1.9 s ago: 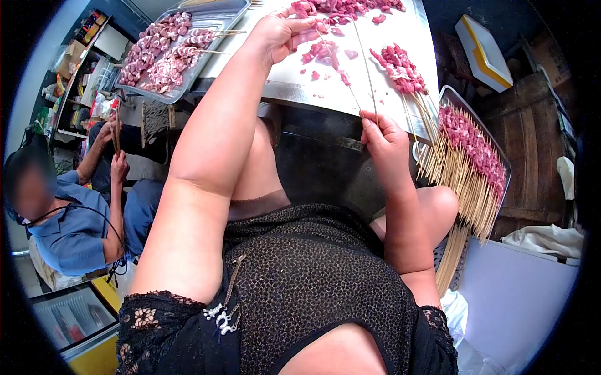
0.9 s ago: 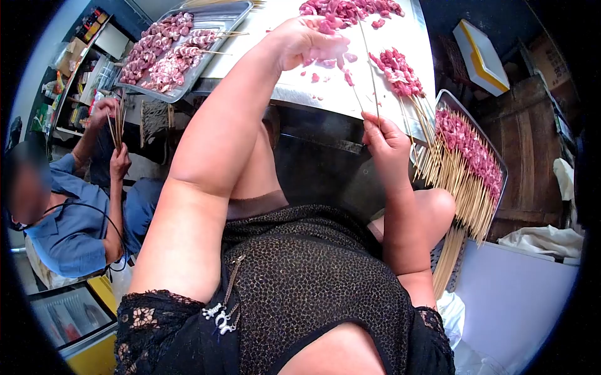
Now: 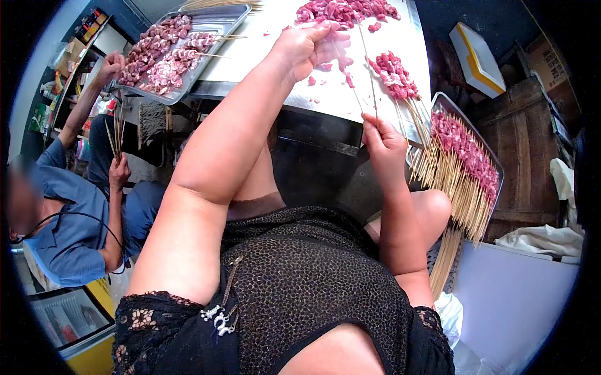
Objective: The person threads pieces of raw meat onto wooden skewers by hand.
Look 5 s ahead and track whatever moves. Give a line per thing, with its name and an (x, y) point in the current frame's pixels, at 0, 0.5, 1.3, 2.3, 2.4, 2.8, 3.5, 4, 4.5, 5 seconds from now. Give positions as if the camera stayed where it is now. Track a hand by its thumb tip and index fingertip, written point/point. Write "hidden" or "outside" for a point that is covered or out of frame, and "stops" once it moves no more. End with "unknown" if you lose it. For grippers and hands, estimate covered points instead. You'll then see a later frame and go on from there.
wooden skewer with meat: (347, 75) (347, 73) (351, 69) (353, 62) (353, 60) (349, 72) (398, 87) hidden hidden hidden
wooden skewer with meat: (369, 71) (375, 69) (381, 67) (384, 62) (385, 61) (372, 61) (411, 81) (380, 79) (352, 76) (348, 75)
left hand: (326, 25)/(339, 29) (321, 18)/(330, 19) (336, 27)/(346, 28) (330, 20)/(345, 20) (332, 18)/(347, 22) (334, 19)/(353, 29) (299, 11)/(304, 9) (300, 53)/(293, 56) (315, 16)/(329, 33) (319, 26)/(321, 21)
right hand: (367, 124)/(363, 117) (369, 125)/(364, 118) (370, 122)/(363, 115) (371, 119)/(366, 109) (372, 118)/(365, 108) (360, 119)/(354, 110) (426, 122)/(425, 119) (379, 114)/(370, 114) (369, 126)/(367, 113) (371, 126)/(370, 111)

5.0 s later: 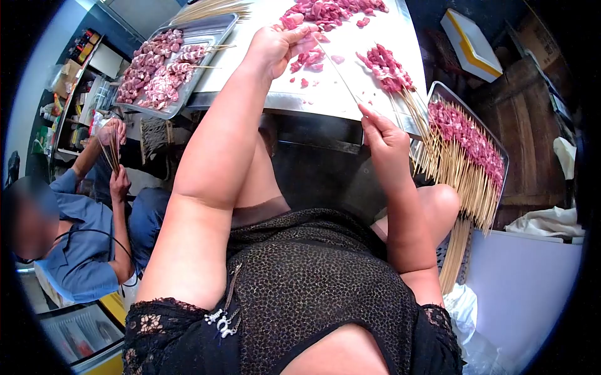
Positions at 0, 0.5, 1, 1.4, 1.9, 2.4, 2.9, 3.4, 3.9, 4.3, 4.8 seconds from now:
wooden skewer with meat: (337, 72) (343, 80) (348, 75) (343, 74) (344, 73) (340, 71) (339, 71) (328, 63) (357, 54) (333, 70) (336, 67)
left hand: (303, 27)/(306, 21) (313, 32)/(316, 27) (325, 41)/(327, 35) (314, 28)/(322, 25) (322, 32)/(332, 33) (316, 30)/(327, 33) (306, 25)/(322, 28) (320, 31)/(331, 33) (314, 71)/(310, 70) (299, 29)/(312, 33) (306, 22)/(317, 27)
right hand: (366, 121)/(363, 106) (372, 122)/(369, 107) (370, 120)/(368, 106) (371, 120)/(368, 107) (366, 119)/(364, 105) (364, 118)/(361, 103) (365, 117)/(361, 102) (346, 103)/(339, 89) (372, 109)/(367, 96) (360, 120)/(354, 108) (363, 118)/(358, 106)

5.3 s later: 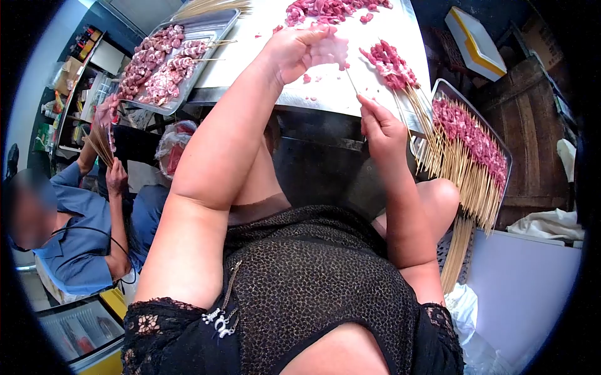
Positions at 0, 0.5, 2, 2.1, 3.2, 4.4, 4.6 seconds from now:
wooden skewer with meat: (344, 65) (362, 48) (341, 64) (340, 64) (334, 65) (342, 60) (340, 60)
left hand: (323, 28)/(335, 32) (323, 45)/(321, 41) (310, 21)/(320, 23) (311, 23)/(318, 22) (308, 20)/(318, 23) (329, 22)/(338, 19) (320, 19)/(327, 17)
right hand: (364, 112)/(360, 97) (381, 105)/(378, 91) (367, 113)/(363, 101) (366, 114)/(362, 101) (362, 116)/(359, 104) (367, 111)/(364, 100) (366, 112)/(362, 100)

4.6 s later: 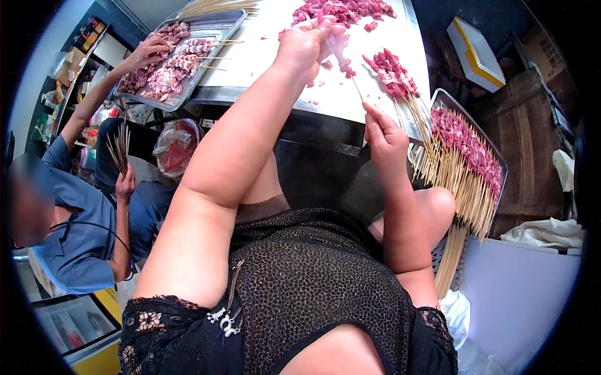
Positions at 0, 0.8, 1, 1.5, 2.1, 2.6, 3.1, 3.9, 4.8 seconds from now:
bunch of meat skewers: (398, 83) (398, 83) (398, 83) (398, 83) (398, 83) (398, 83) (398, 83) (421, 95) hidden
left hand: (329, 25)/(335, 24) (332, 27)/(342, 29) (324, 24)/(337, 25) (333, 26)/(346, 28) (320, 20)/(332, 32) (307, 13)/(350, 24) (339, 16)/(363, 28) (336, 27)/(346, 26) (339, 31)/(352, 28)
right hand: (368, 118)/(364, 106) (372, 120)/(368, 105) (371, 120)/(368, 106) (375, 117)/(372, 105) (361, 121)/(357, 108) (372, 120)/(368, 106) (370, 120)/(367, 105) (441, 147)/(442, 144) (456, 270)/(458, 276)

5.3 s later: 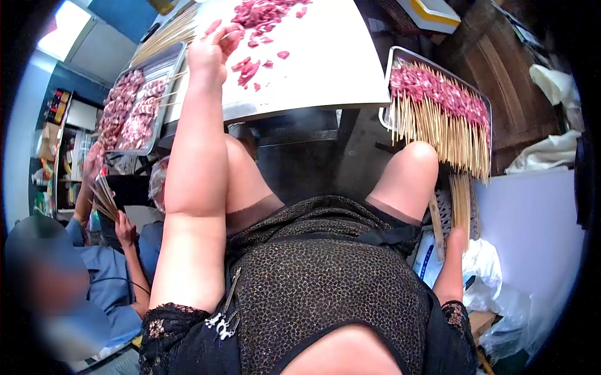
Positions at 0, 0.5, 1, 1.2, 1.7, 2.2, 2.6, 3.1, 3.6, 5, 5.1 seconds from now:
bunch of bare wooden skewers: hidden (455, 216) (380, 27) (328, 30) (312, 52) (321, 51) (315, 53) (315, 53) (311, 51) (321, 51) (320, 52)
left hand: (220, 28)/(218, 21) (254, 69)/(248, 68) (241, 55)/(240, 65) (230, 36)/(237, 39) (237, 28)/(253, 31) (233, 28)/(248, 24) (231, 24)/(243, 19) (232, 23)/(244, 18) (237, 23)/(246, 17) (241, 24)/(251, 21) (234, 24)/(245, 22)
right hand: (456, 227)/(455, 232) (453, 248)/(454, 245) (364, 84)/(366, 77) (327, 84)/(322, 81) (325, 99)/(320, 94) (331, 101)/(326, 95) (330, 104)/(324, 100) (329, 104)/(323, 100) (320, 103)/(316, 96) (326, 106)/(318, 101) (326, 108)/(319, 102)

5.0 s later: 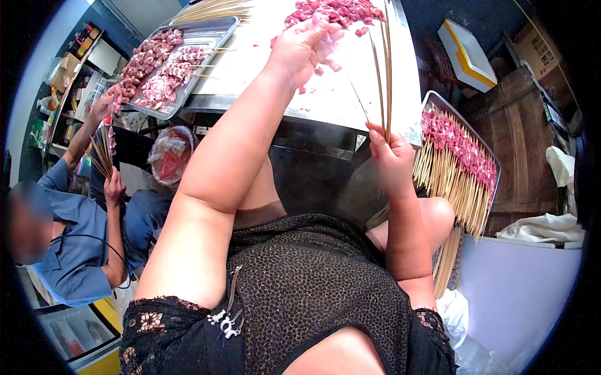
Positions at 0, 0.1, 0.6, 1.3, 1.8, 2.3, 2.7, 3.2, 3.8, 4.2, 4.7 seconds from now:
bunch of bare wooden skewers: (385, 80) (382, 80) (378, 78) (380, 77) (378, 79) (377, 79) (373, 79) (382, 82) (411, 77) (408, 74) (375, 79)
wooden skewer with meat: (347, 77) (344, 76) (343, 77) (341, 77) (343, 77) (342, 77) (341, 79) (341, 79) (368, 64) (367, 65) (343, 83)
left hand: (322, 25)/(331, 27) (314, 22)/(324, 24) (316, 25)/(329, 26) (310, 20)/(321, 20) (316, 21)/(331, 21) (313, 23)/(327, 23) (317, 28)/(329, 26) (328, 33)/(339, 38) (374, 67)/(383, 76) (298, 60)/(294, 58) (301, 28)/(307, 32)
right hand: (373, 132)/(366, 124) (371, 133)/(366, 125) (367, 131)/(362, 125) (367, 132)/(362, 125) (366, 132)/(362, 126) (364, 134)/(359, 126) (362, 132)/(356, 124) (357, 131)/(349, 124) (378, 122)/(372, 114) (381, 121)/(374, 112) (364, 129)/(356, 124)

